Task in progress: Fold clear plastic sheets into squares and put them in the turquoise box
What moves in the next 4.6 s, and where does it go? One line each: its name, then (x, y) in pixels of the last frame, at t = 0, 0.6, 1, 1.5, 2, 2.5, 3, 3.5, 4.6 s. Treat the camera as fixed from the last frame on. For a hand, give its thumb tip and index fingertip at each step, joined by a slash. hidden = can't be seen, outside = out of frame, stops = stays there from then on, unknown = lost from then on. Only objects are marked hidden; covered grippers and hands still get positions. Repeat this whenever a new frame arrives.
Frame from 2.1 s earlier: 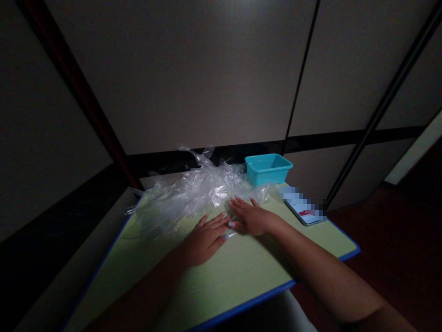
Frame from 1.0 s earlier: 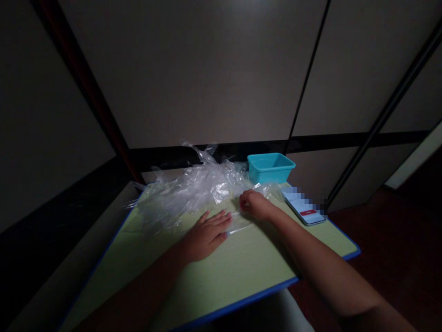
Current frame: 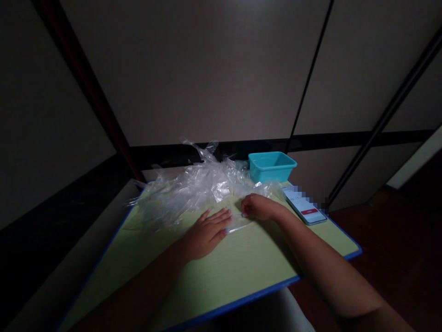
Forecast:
right hand: (245, 214)/(246, 215) (245, 203)/(255, 211) (247, 210)/(254, 213) (249, 206)/(252, 210) (248, 205)/(252, 204) (248, 208)/(253, 208) (249, 207)/(251, 204) (235, 217)/(232, 199) (248, 247)/(234, 215)

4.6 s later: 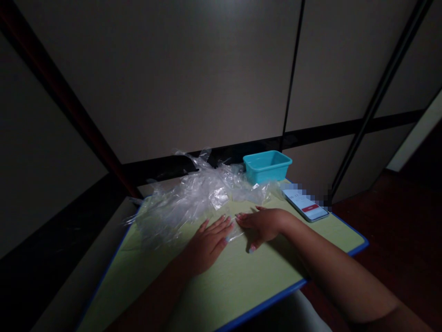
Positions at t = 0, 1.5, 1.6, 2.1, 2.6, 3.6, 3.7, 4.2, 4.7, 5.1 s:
left hand: (227, 240)/(236, 227) (227, 241)/(236, 227) (226, 241)/(236, 227) (227, 241)/(235, 227) (224, 241)/(231, 225) (218, 237)/(223, 223) (219, 238)/(224, 223) (219, 240)/(223, 222) (218, 239)/(223, 222) (219, 236)/(216, 210)
right hand: (251, 254)/(234, 221) (235, 237)/(232, 206) (238, 235)/(234, 206) (240, 247)/(228, 218) (242, 251)/(229, 221) (234, 229)/(227, 205) (235, 228)/(228, 206) (237, 247)/(224, 222) (240, 223)/(237, 205) (239, 220)/(236, 199)

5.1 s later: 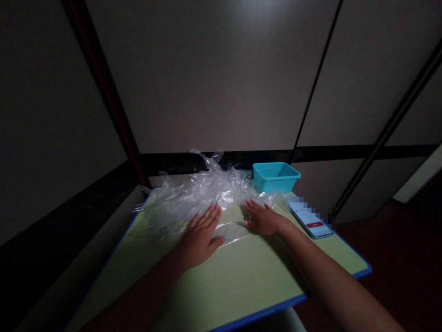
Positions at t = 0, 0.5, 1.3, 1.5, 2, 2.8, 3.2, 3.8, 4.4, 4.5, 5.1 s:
left hand: (222, 237)/(223, 211) (220, 236)/(222, 212) (217, 227)/(219, 203) unknown

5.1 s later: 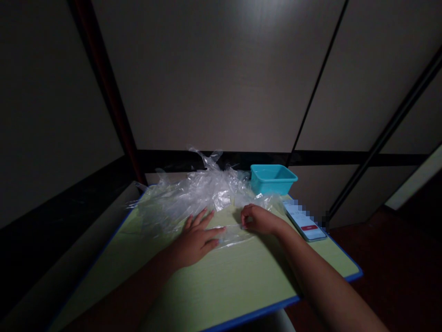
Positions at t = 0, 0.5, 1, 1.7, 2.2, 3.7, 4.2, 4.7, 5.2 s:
right hand: (246, 227)/(244, 228) (249, 227)/(245, 228) (243, 219)/(248, 226) (247, 221)/(249, 225) (251, 219)/(253, 223) (244, 219)/(250, 222) (245, 222)/(251, 216) (240, 220)/(252, 223) (240, 221)/(249, 221)

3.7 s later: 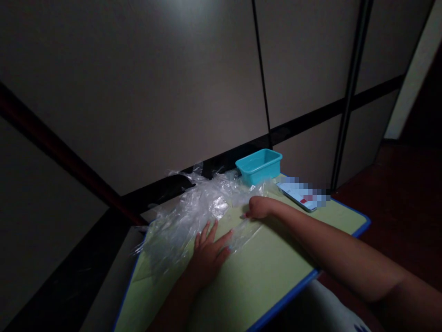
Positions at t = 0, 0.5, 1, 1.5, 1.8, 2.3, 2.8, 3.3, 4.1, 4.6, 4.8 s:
right hand: (245, 218)/(253, 217) (247, 219)/(252, 210) (241, 221)/(255, 218) (242, 220)/(252, 216) (248, 221)/(251, 211) (247, 211)/(251, 204) (236, 218)/(232, 199) (237, 223)/(229, 207) (237, 216)/(234, 196) (234, 228)/(230, 204) (235, 228)/(232, 203)

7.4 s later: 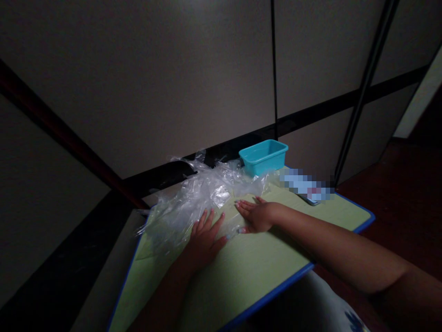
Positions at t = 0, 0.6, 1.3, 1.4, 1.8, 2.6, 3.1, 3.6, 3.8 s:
clear plastic sheet: (231, 227) (229, 227) (229, 227) (229, 227) (229, 227) (228, 228) (226, 228) (222, 231) (221, 229)
left hand: (226, 237)/(223, 216) (224, 238)/(222, 216) (225, 238)/(222, 215) (224, 238)/(223, 217) (225, 238)/(224, 217) (227, 242)/(220, 233) (219, 230)/(215, 232) (208, 225)/(207, 226) (193, 213)/(200, 212)
right hand: (240, 234)/(235, 206) (241, 227)/(239, 201) (241, 215)/(239, 194) (243, 209)/(239, 193) (242, 210)/(238, 211) (241, 212)/(246, 214) (244, 213)/(248, 212) (242, 211)/(247, 210) (240, 205)/(243, 205)

